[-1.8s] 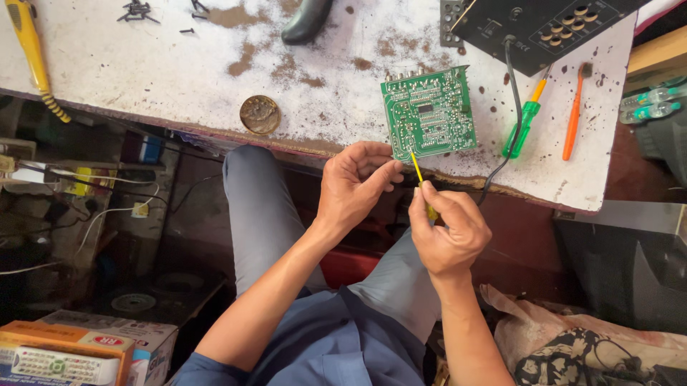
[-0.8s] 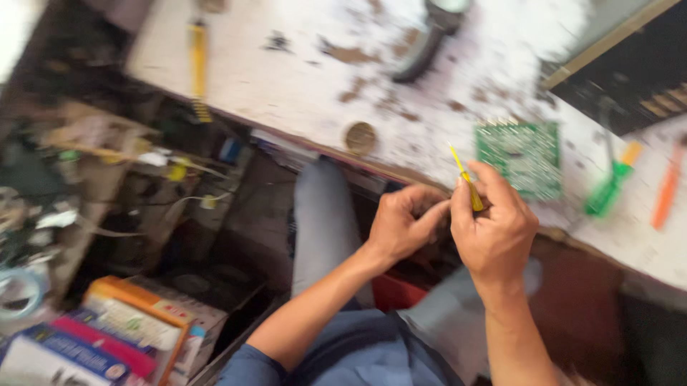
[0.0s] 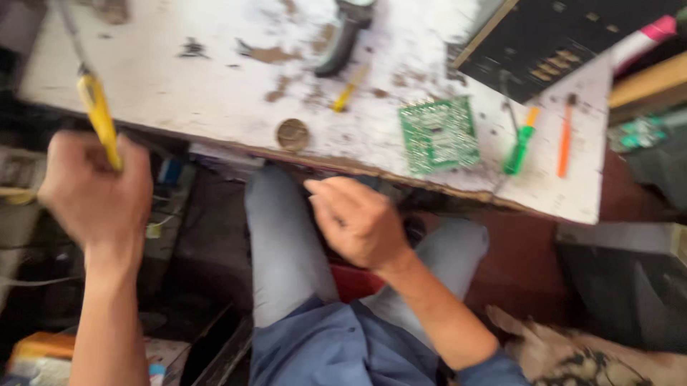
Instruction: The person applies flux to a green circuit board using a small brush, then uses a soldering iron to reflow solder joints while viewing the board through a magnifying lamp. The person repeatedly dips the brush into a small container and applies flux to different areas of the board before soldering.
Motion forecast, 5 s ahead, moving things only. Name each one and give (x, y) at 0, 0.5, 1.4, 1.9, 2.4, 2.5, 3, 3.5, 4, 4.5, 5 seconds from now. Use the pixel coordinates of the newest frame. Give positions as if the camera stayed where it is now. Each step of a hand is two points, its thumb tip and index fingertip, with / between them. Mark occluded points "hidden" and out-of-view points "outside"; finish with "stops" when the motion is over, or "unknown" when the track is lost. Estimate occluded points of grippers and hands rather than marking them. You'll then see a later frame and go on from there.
yellow soldering iron: (94, 102) (485, 230) (532, 267) (549, 272) (555, 297) (554, 304) (519, 385) (512, 385) (569, 356) (414, 204) (356, 192)
left hand: (130, 157)/(119, 168) (410, 336)/(388, 290) (395, 241)/(391, 211) (412, 267)/(412, 244) (430, 317)/(437, 294) (436, 336)/(440, 315) (432, 344)/(435, 334) (413, 344)/(416, 335) (367, 318)/(371, 313) (303, 297)/(303, 287) (311, 287)/(302, 280)
right hand: (315, 201)/(312, 183) (530, 268)/(511, 253) (549, 265)/(530, 258) (572, 275)/(561, 266) (580, 302)/(564, 296) (578, 312)/(564, 304) (541, 376)/(537, 371) outside/(519, 380) (588, 363)/(574, 354) (414, 209)/(410, 194) (338, 182)/(340, 176)

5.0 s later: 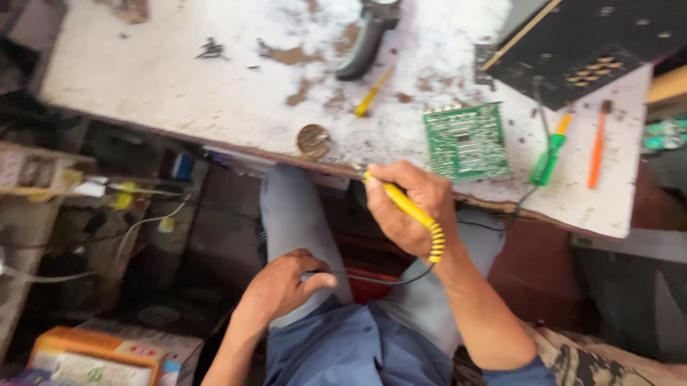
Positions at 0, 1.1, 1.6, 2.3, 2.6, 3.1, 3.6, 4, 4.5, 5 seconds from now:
yellow soldering iron: (384, 187) (581, 260) (535, 223) (545, 224) (563, 233) (594, 256) (601, 264) (618, 254) (538, 232) (502, 205)
black magnifying glass: (372, 26) (372, 26) (372, 26) (372, 26) (372, 26) (372, 26) (374, 10) (411, 152) (429, 170) (434, 176)
left hand: (335, 282)/(323, 273) (441, 187)/(410, 128) (436, 187)/(416, 132) (439, 187)/(417, 132) (446, 187)/(419, 133) (438, 171)/(409, 130) (381, 25)/(357, 18) (410, 181)/(410, 171) (427, 197)/(423, 189) (429, 204)/(402, 208)
right hand: (372, 178)/(373, 171) (600, 260)/(580, 264) (557, 219)/(541, 219) (567, 222)/(551, 224) (585, 232)/(567, 237) (617, 256)/(602, 255) (623, 268)/(604, 272) (642, 258)/(624, 259) (555, 231)/(548, 226) (510, 203)/(509, 196)

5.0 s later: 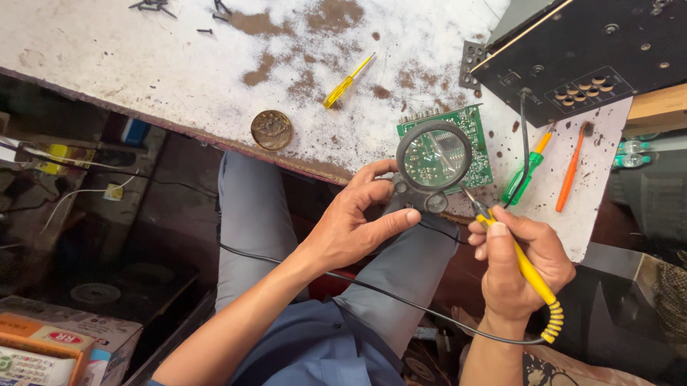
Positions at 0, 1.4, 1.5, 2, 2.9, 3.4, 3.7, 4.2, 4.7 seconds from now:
yellow soldering iron: (492, 224) (483, 216) (483, 214) (484, 213) (473, 221) (466, 219) (466, 219) (472, 219) (479, 218)
left hand: (412, 219)/(381, 219) (414, 220)/(392, 215) (413, 220)/(396, 211) (413, 220)/(401, 206) (411, 219)/(386, 212) stops
right hand: (501, 224)/(501, 215) (497, 212)/(492, 206) (497, 210)/(491, 204) (499, 208)/(493, 205) (474, 215)/(477, 205) (470, 216)/(475, 205) (471, 216)/(474, 205) (477, 215)/(481, 207) (492, 215)/(488, 209)

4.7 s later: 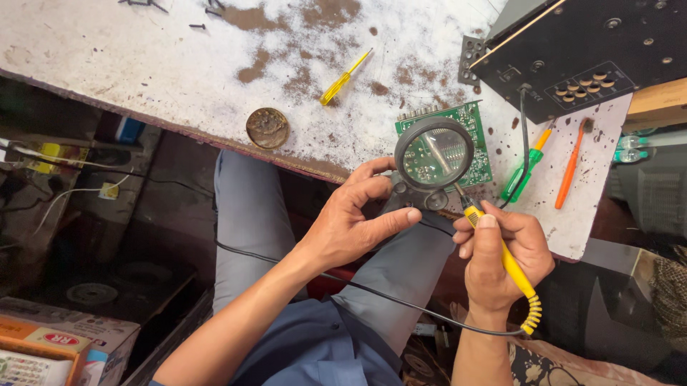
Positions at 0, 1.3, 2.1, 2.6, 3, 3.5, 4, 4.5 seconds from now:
yellow soldering iron: (477, 220) (493, 227) (488, 221) (491, 218) (495, 221) (489, 230) (492, 225) (492, 232)
left hand: (412, 220)/(384, 216) (410, 223)/(407, 202) (413, 224)/(407, 204) (412, 225)/(410, 202) (413, 224)/(408, 204) (415, 224)/(408, 203) stops
right hand: (490, 217)/(486, 210) (512, 224)/(503, 221) (506, 215)/(495, 217) (509, 213)/(499, 215) (514, 217)/(503, 217) (509, 227)/(500, 223) (512, 223)/(500, 222) (513, 229)/(501, 227)

